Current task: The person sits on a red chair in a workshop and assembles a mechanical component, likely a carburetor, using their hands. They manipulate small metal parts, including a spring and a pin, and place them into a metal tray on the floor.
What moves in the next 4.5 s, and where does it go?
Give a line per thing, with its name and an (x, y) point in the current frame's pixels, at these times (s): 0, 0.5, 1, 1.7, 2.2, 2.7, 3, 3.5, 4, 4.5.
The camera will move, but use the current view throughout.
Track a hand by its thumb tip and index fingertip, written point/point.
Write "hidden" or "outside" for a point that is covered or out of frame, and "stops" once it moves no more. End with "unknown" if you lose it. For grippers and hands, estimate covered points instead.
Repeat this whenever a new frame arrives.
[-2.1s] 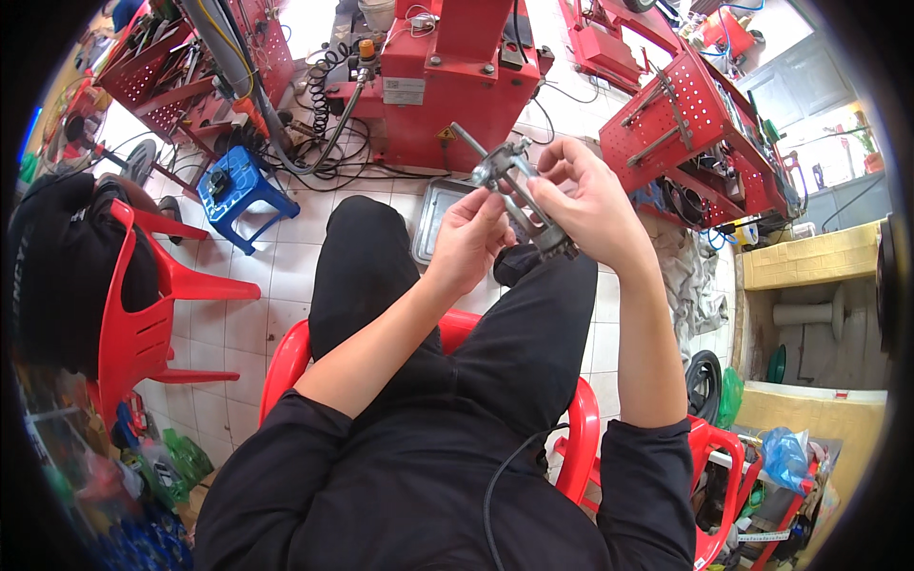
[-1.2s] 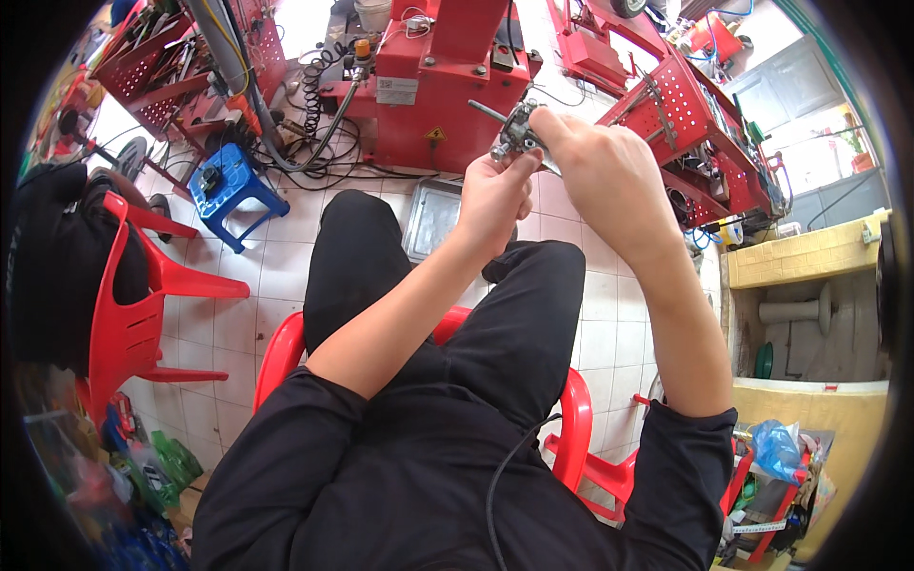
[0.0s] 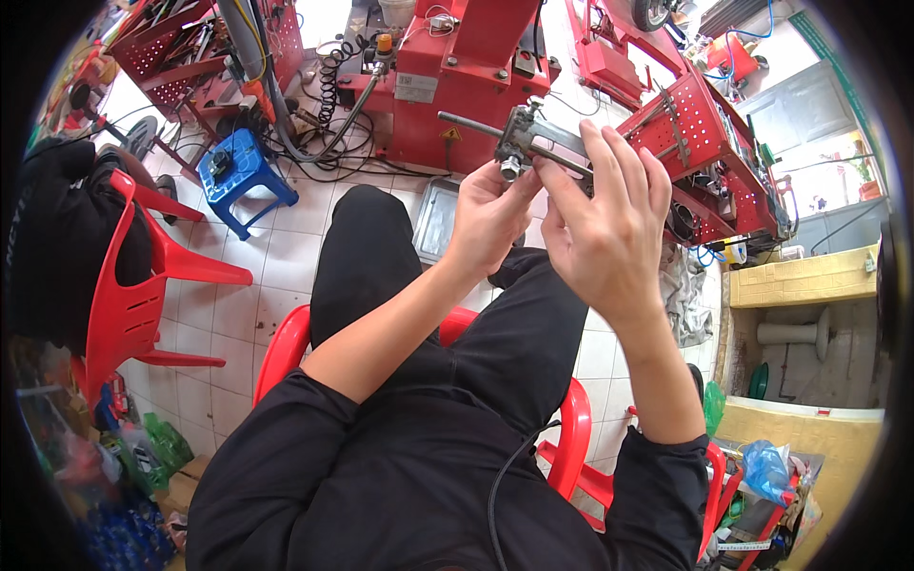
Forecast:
metal puller tool with ring, bolts and threaded rod: (540, 146) (565, 155) (599, 161) (498, 173) (484, 186) (482, 187) (482, 188) (480, 191) (481, 192) (490, 194)
left hand: (534, 171)/(538, 169) (555, 190)/(561, 169) (585, 198)/(585, 179) (494, 174)/(489, 171) (476, 186)/(473, 184) (476, 186)/(475, 186) (475, 189)/(475, 188) (472, 190)/(475, 190) (475, 189)/(473, 189) (459, 187)/(460, 187)
right hand: (567, 202)/(557, 166) (554, 211)/(566, 178) (603, 183)/(595, 158) (507, 172)/(501, 171) (487, 187)/(482, 187) (484, 189)/(478, 186) (485, 188)/(476, 189) (483, 190)/(476, 191) (487, 191)/(482, 188) (495, 186)/(491, 187)

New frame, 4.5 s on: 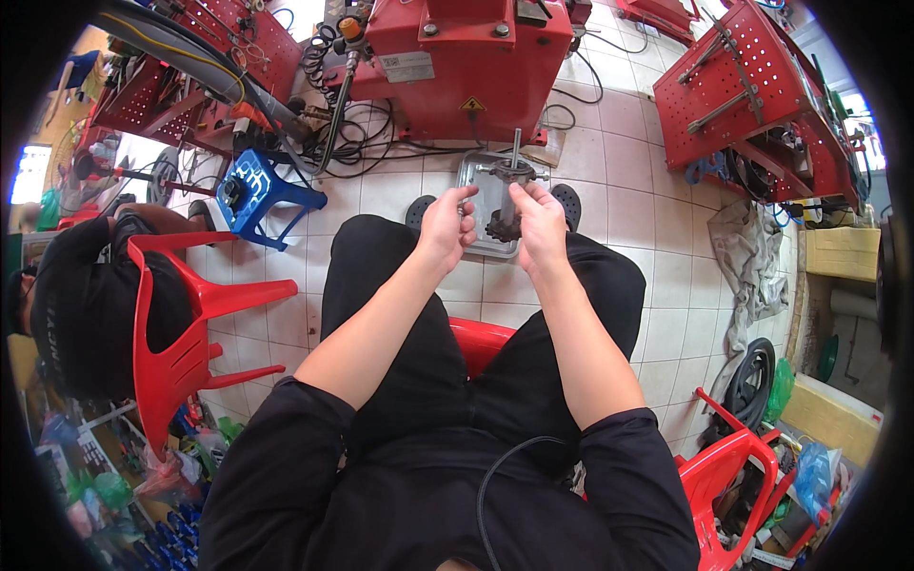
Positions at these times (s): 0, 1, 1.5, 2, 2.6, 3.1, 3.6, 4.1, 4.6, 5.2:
left hand: (470, 191)/(474, 187) (498, 194)/(492, 166) (504, 199)/(498, 173) (498, 197)/(499, 172) (500, 199)/(502, 180) (501, 198)/(492, 175) (498, 198)/(493, 173) (507, 203)/(501, 180) (500, 196)/(497, 175) (509, 200)/(500, 180)
right hand: (513, 185)/(509, 186) (503, 187)/(500, 195) (501, 190)/(498, 201) (499, 191)/(496, 200) (501, 191)/(497, 196) stops

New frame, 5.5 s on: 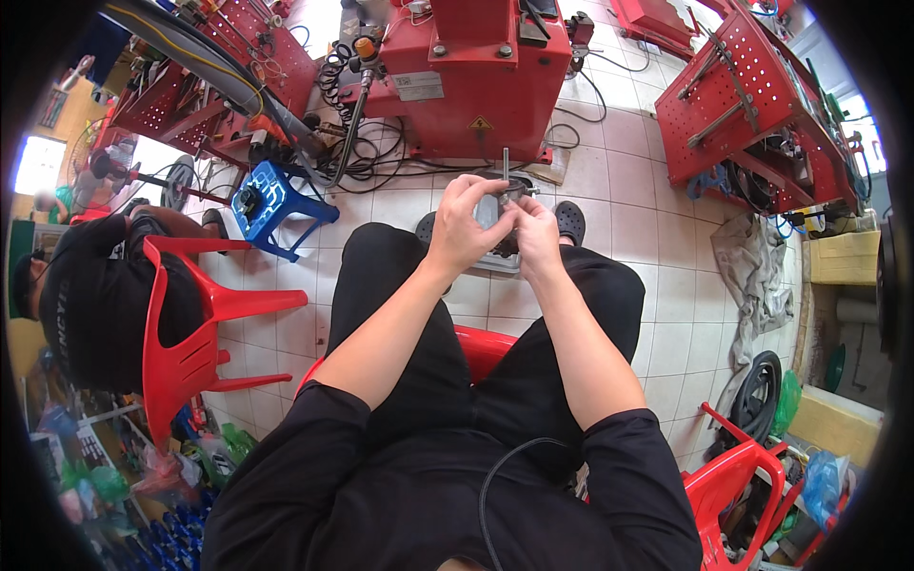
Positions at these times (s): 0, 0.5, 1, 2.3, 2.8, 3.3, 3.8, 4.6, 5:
left hand: (507, 209)/(503, 195) (504, 211)/(503, 190) (507, 209)/(504, 193) (506, 209)/(504, 192) (506, 211)/(507, 193) (507, 210)/(510, 190) (488, 206)/(480, 188) (494, 203)/(500, 196) (487, 197)/(492, 190)

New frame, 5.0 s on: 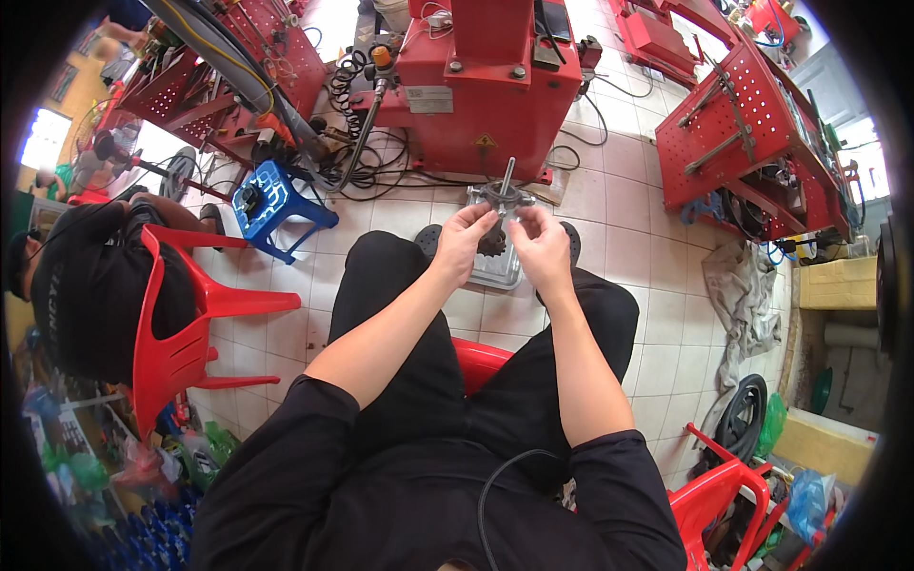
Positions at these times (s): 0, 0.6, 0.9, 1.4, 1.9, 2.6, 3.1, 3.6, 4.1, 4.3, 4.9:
metal puller tool with ring, bolts and threaded rod: (500, 211) (499, 203) (500, 204) (498, 204) (503, 200) (497, 193) (497, 193) (499, 191) (494, 194) (488, 192) (464, 317)
left hand: (493, 214)/(497, 207) (496, 214)/(499, 203) (503, 219)/(508, 216) (500, 215)/(501, 212) (505, 216)/(500, 213) (500, 214)/(495, 211) (497, 214)/(495, 209) (498, 215)/(496, 208) (495, 213)/(492, 208) (492, 215)/(492, 211) (464, 328)/(474, 314)
right hand: (512, 224)/(518, 214) (506, 217)/(512, 215) (507, 217)/(513, 212) (509, 216)/(519, 221) (511, 218)/(526, 218) (506, 217)/(523, 221) (505, 215)/(522, 218) (507, 217)/(523, 220) (503, 217)/(518, 215) (502, 227)/(516, 222) (472, 383)/(478, 369)

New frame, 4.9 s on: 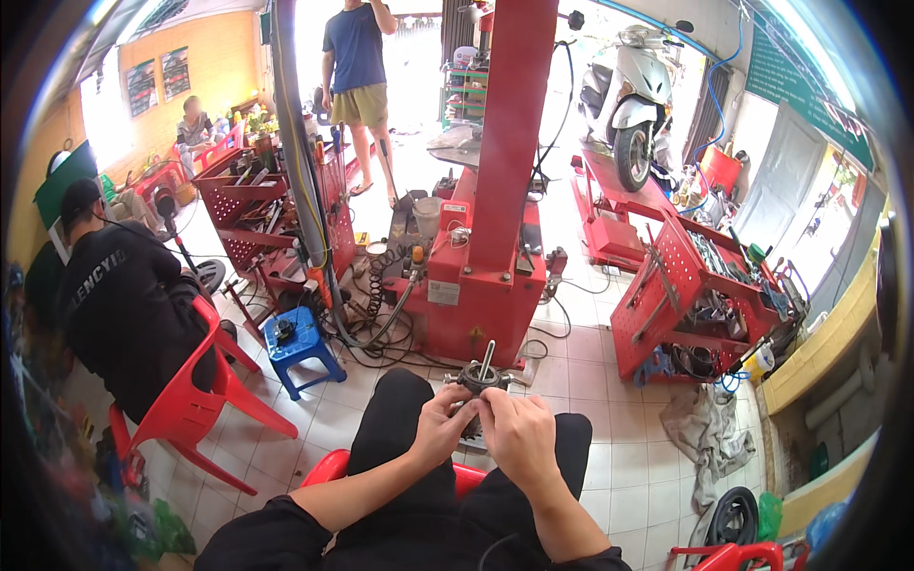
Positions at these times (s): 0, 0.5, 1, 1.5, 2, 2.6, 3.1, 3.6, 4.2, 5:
metal puller tool with ring, bolts and threaded rod: (478, 385) (485, 409) (485, 403) (485, 398) (487, 401) (487, 401) (480, 399) (474, 404) (476, 408) (482, 388)
left hand: (474, 403)/(479, 398) (478, 426)/(483, 417) (480, 417)/(480, 406) (473, 418)/(475, 413) (473, 420)/(477, 414) (479, 419)/(481, 414) (476, 423)/(474, 410) (477, 430)/(471, 417) (478, 435)/(474, 422) (483, 413)/(482, 399)
right hand: (484, 411)/(489, 400) (491, 429)/(494, 417) (494, 429)/(496, 414) (486, 434)/(492, 417) (494, 431)/(501, 419) (486, 432)/(496, 416) (492, 434)/(505, 425) (485, 443)/(500, 435) (475, 443)/(498, 443) (492, 412)/(506, 424)

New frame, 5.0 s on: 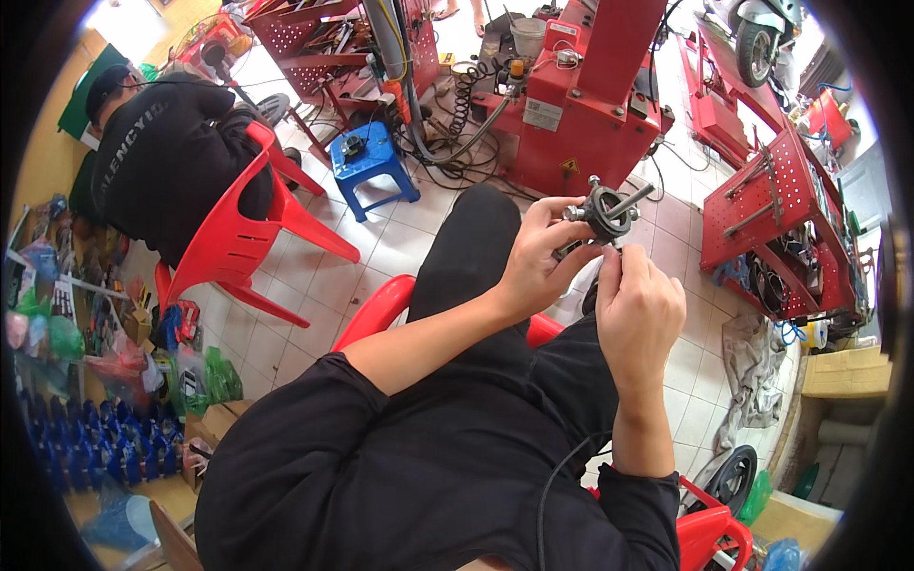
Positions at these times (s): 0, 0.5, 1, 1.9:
metal puller tool with ring, bolts and threaded rod: (601, 218) (593, 217) (591, 206) (579, 206)
left hand: (594, 252)/(596, 233) (585, 246)/(588, 227) (586, 241)/(583, 220) (580, 231)/(576, 217)
right hand: (610, 253)/(623, 274) (602, 250)/(618, 269) (593, 256)/(617, 247) (592, 256)/(606, 232)

